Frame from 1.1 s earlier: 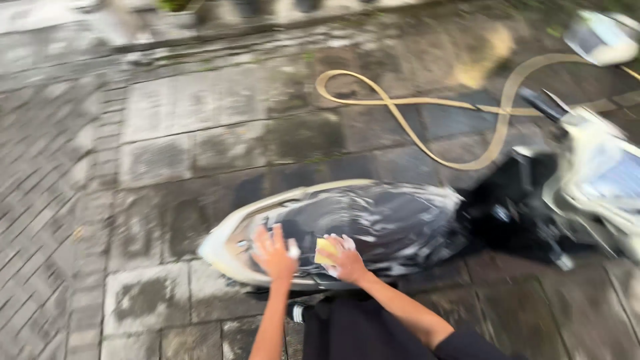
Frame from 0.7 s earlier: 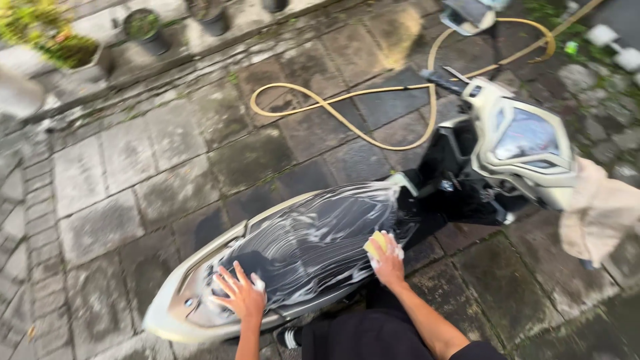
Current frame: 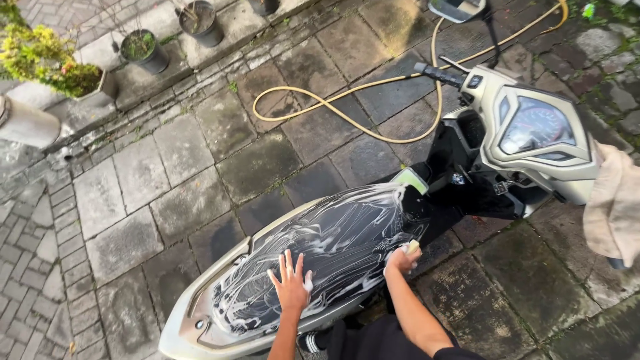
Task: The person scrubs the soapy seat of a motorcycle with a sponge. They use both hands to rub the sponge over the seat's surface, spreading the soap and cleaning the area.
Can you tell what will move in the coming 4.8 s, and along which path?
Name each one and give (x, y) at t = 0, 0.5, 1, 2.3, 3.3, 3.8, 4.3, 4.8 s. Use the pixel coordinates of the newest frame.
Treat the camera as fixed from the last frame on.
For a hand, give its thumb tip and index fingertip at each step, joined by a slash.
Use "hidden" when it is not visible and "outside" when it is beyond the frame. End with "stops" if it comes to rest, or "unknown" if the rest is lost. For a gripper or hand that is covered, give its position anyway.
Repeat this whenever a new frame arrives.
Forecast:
yellow soapy sponge: (412, 248) (432, 235) (379, 274) (368, 240) (256, 271) (231, 288) (271, 242) (274, 280)
left hand: (311, 272)/(300, 254) (269, 294)/(253, 277) (337, 274)/(331, 252) (316, 305)/(315, 270) (245, 311)/(202, 297) (207, 301)/(201, 296) (208, 299)/(204, 298) (204, 302)/(199, 303)
right hand: (411, 245)/(420, 246) (429, 235)/(435, 234) (371, 268)/(385, 269) (361, 253)/(361, 237) (252, 283)/(245, 273) (234, 300)/(221, 293) (263, 247)/(258, 235) (282, 291)/(269, 284)

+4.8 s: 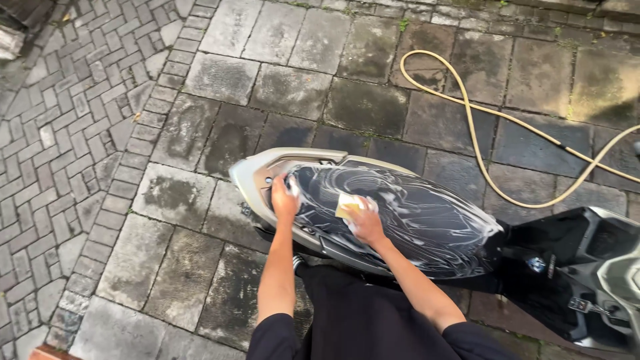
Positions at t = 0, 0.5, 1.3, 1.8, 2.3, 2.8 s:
yellow soapy sponge: (348, 207) (437, 218) (320, 184) (352, 203) (344, 186) (369, 203)
left hand: (292, 179)/(287, 176) (292, 185)/(286, 181) (292, 185)/(288, 180) (289, 185)/(286, 180) (289, 187)/(289, 181) (295, 202)/(291, 190)
right hand: (347, 221)/(343, 207) (424, 224)/(432, 212) (309, 185)/(310, 181) (347, 207)/(350, 194) (329, 186)/(338, 176) (354, 207)/(358, 189)

